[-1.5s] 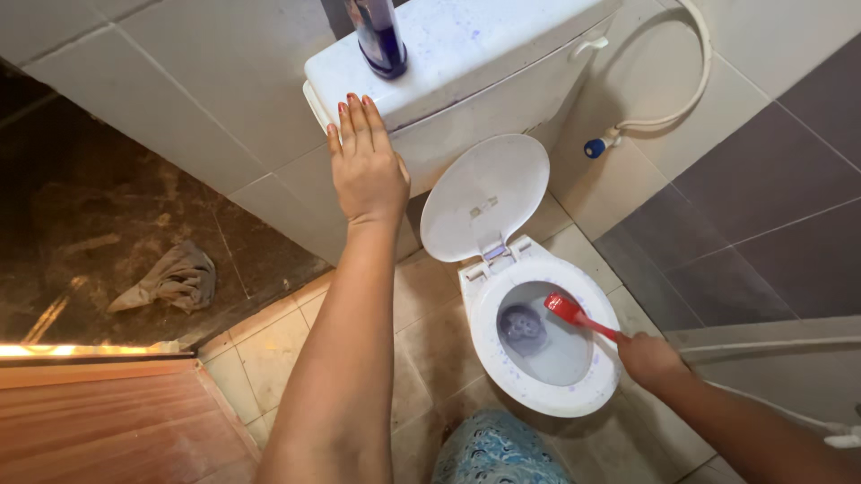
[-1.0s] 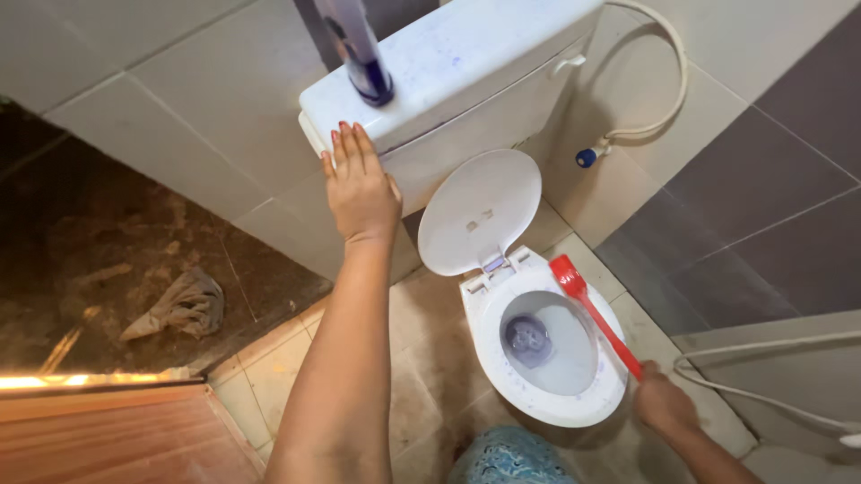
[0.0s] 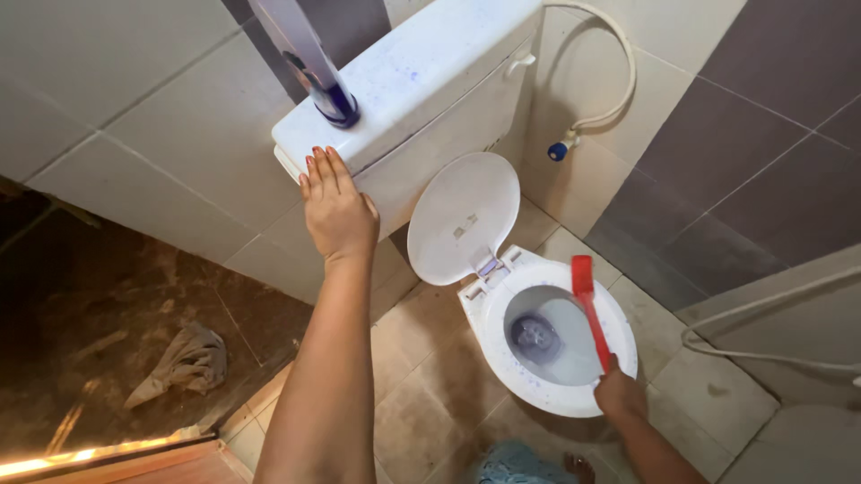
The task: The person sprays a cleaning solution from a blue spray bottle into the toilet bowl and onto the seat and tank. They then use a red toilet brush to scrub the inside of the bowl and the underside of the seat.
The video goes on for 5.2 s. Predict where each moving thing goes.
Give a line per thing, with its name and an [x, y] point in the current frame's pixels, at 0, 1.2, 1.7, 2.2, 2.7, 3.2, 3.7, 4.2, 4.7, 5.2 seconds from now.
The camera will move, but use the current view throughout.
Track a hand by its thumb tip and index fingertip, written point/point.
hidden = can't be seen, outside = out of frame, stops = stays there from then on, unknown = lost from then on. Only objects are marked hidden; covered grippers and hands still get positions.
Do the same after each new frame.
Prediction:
red toilet brush: [592, 315] [628, 379] [611, 350] [607, 342] [620, 370] [626, 380] [614, 354] [568, 315] [608, 344] [590, 324]
right hand: [602, 378]/[612, 351] [615, 422]/[628, 400] [603, 406]/[616, 386] [600, 398]/[616, 377] [607, 423]/[623, 403] [613, 424]/[629, 403] [607, 405]/[622, 389] [583, 366]/[592, 349] [606, 396]/[617, 375] [597, 383]/[604, 359]

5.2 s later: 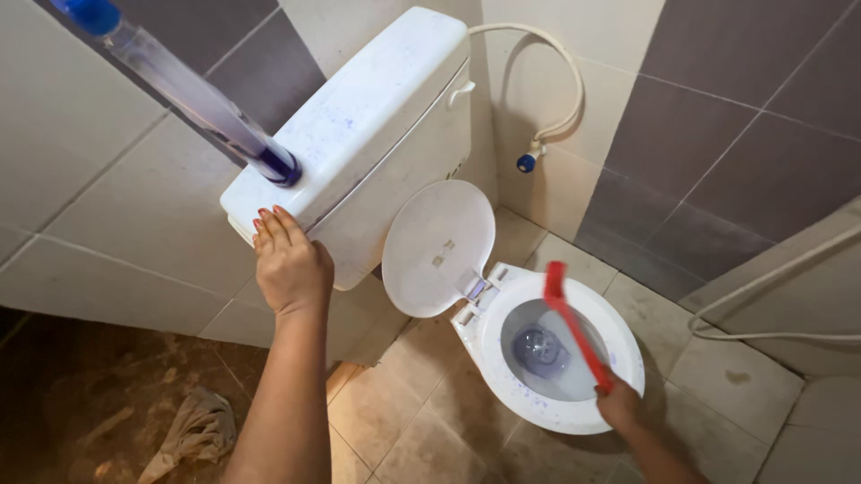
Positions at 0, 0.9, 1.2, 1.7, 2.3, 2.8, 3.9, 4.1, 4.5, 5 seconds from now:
red toilet brush: [576, 328] [581, 326] [652, 423] [648, 428] [633, 449] [597, 416] [530, 419] [522, 391] [651, 456] [671, 442]
right hand: [593, 386]/[595, 360] [601, 382]/[609, 358] [651, 445]/[659, 428] [646, 462]/[654, 447] outside/[649, 467] [607, 465]/[613, 454] [557, 461]/[559, 440] [539, 449]/[542, 429] outside outside

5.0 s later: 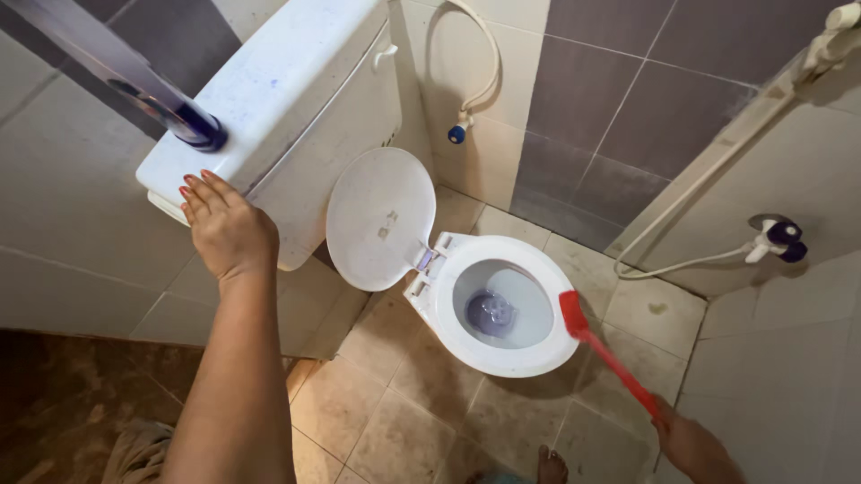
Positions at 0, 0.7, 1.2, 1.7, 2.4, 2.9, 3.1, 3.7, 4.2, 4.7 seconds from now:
red toilet brush: [609, 359] [565, 295] [516, 302] [504, 312] [493, 316] [484, 307] [497, 316] [481, 304] [487, 286] [494, 266]
left hand: [237, 204]/[201, 174] [245, 204]/[208, 176] [249, 211]/[207, 181] [231, 219]/[182, 179] [238, 217]/[189, 177] [238, 212]/[189, 171] [240, 212]/[191, 171] [245, 213]/[194, 172] [242, 218]/[191, 177] [245, 221]/[195, 180]
right hand: [658, 422]/[656, 400] [617, 344]/[619, 334] [552, 311]/[553, 309] [516, 315]/[517, 316] [490, 314]/[502, 316] [500, 312]/[505, 314] [512, 319]/[502, 315] [496, 312]/[501, 314] [491, 297]/[491, 303] [502, 263]/[502, 264]

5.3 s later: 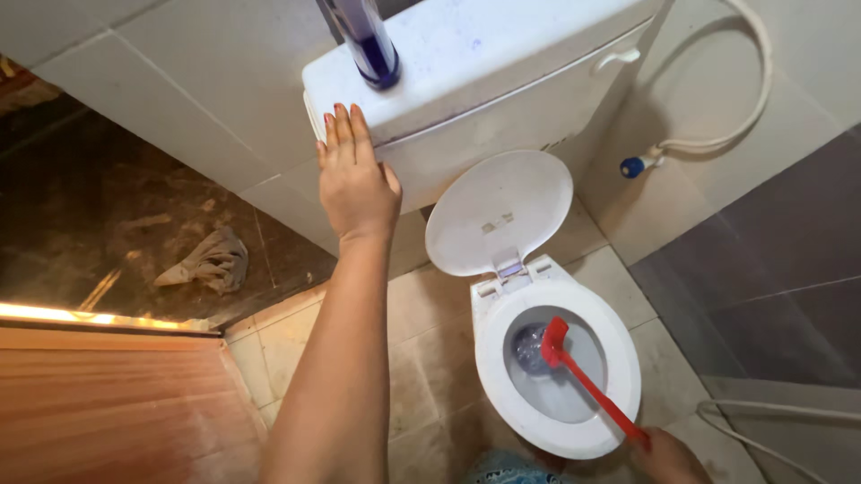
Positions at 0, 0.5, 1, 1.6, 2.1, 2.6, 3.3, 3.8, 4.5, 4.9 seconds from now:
red toilet brush: [592, 387] [548, 278] [543, 275] [548, 245] [538, 239] [524, 254] [502, 272] [520, 255] [548, 246] [532, 237]
clear spray bottle with blue trigger head: [361, 24] [361, 24] [361, 24] [361, 24] [361, 24] outside [273, 89] [448, 347] [448, 381] [434, 386]
left hand: [373, 163]/[349, 107] [375, 164]/[352, 108] [379, 168]/[354, 115] [371, 178]/[353, 113] [364, 261]/[351, 207] outside [306, 53]/outside [464, 303]/[460, 292] [468, 347]/[464, 322] [452, 351]/[446, 321]
right hand: [626, 433]/[633, 434] [550, 349]/[559, 326] [535, 337]/[544, 319] [549, 302]/[548, 292] [545, 305]/[549, 288] [537, 332]/[543, 306] [521, 352]/[533, 321] [541, 324]/[541, 302] [552, 305]/[551, 292] [535, 302]/[537, 298]

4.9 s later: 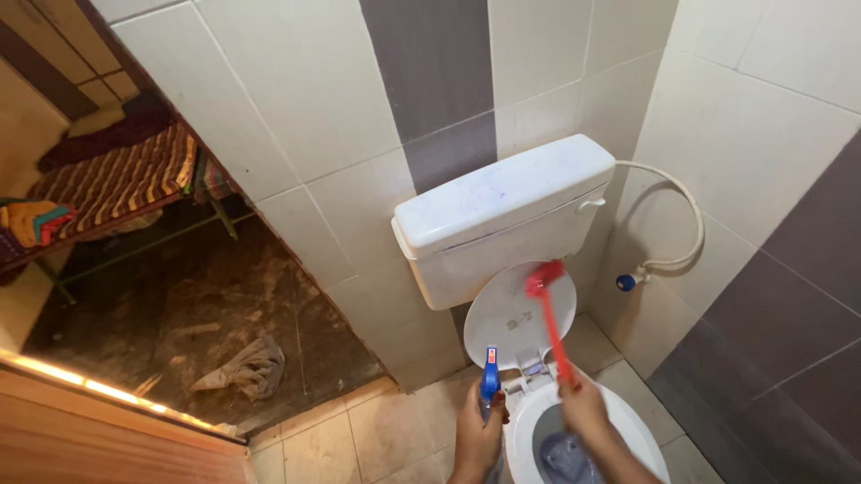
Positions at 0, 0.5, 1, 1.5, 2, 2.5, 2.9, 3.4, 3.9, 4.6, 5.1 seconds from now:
red toilet brush: [552, 327] [546, 328] [517, 343] [487, 381] [509, 381] [534, 359] [541, 326] [553, 333] [532, 354] [558, 340] [570, 332]
clear spray bottle with blue trigger head: [491, 417] [487, 421] [480, 422] [468, 423] [470, 432] [480, 427] [494, 424] [517, 418] [521, 415] [532, 420] [534, 417]
left hand: [502, 394]/[493, 379] [497, 395]/[492, 380] [487, 396]/[481, 380] [476, 400]/[472, 386] [479, 405]/[475, 393] [487, 402]/[481, 389] [494, 396]/[491, 390] [513, 391]/[508, 387] [516, 390]/[512, 391] [525, 394]/[514, 385] [528, 391]/[516, 379]
right hand: [559, 381]/[561, 381] [553, 385]/[551, 383] [529, 409]/[534, 388] [512, 444]/[516, 412] [562, 442]/[561, 417] [606, 400]/[582, 373] [624, 354]/[604, 334] [625, 350]/[598, 337] [579, 358]/[581, 350] [636, 349]/[602, 335] [662, 347]/[623, 332]

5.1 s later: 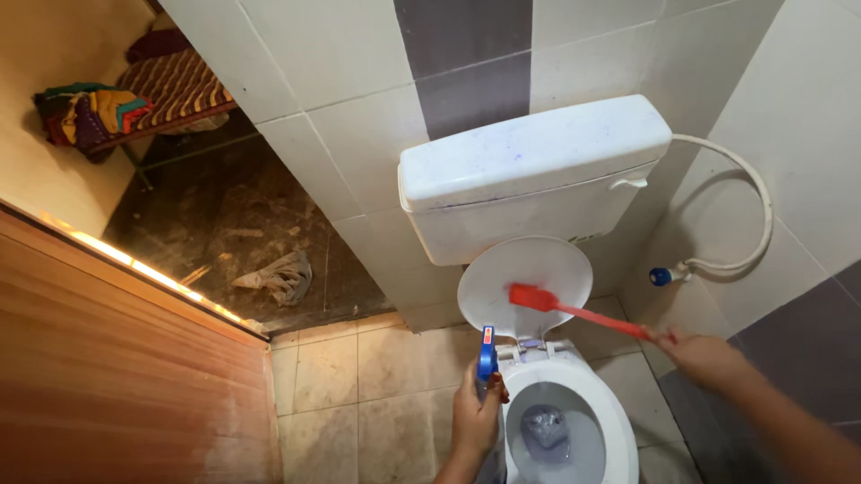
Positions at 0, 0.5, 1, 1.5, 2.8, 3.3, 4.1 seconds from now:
red toilet brush: [581, 312] [570, 325] [580, 338] [599, 347] [621, 342] [664, 213] [478, 193]
clear spray bottle with blue trigger head: [490, 406] [492, 406] [486, 412] [493, 416] [477, 382] [461, 284] [430, 303]
left hand: [498, 373]/[493, 356] [502, 372]/[496, 355] [494, 377]/[489, 360] [504, 380]/[501, 364] [490, 349]/[489, 334] [479, 208]/[476, 223] [425, 231]/[433, 242]
right hand: [683, 351]/[641, 325] [662, 358]/[625, 334] [648, 368]/[625, 348] [672, 394]/[646, 366] [649, 411]/[661, 387] [713, 310]/[728, 271] [548, 250]/[546, 228]

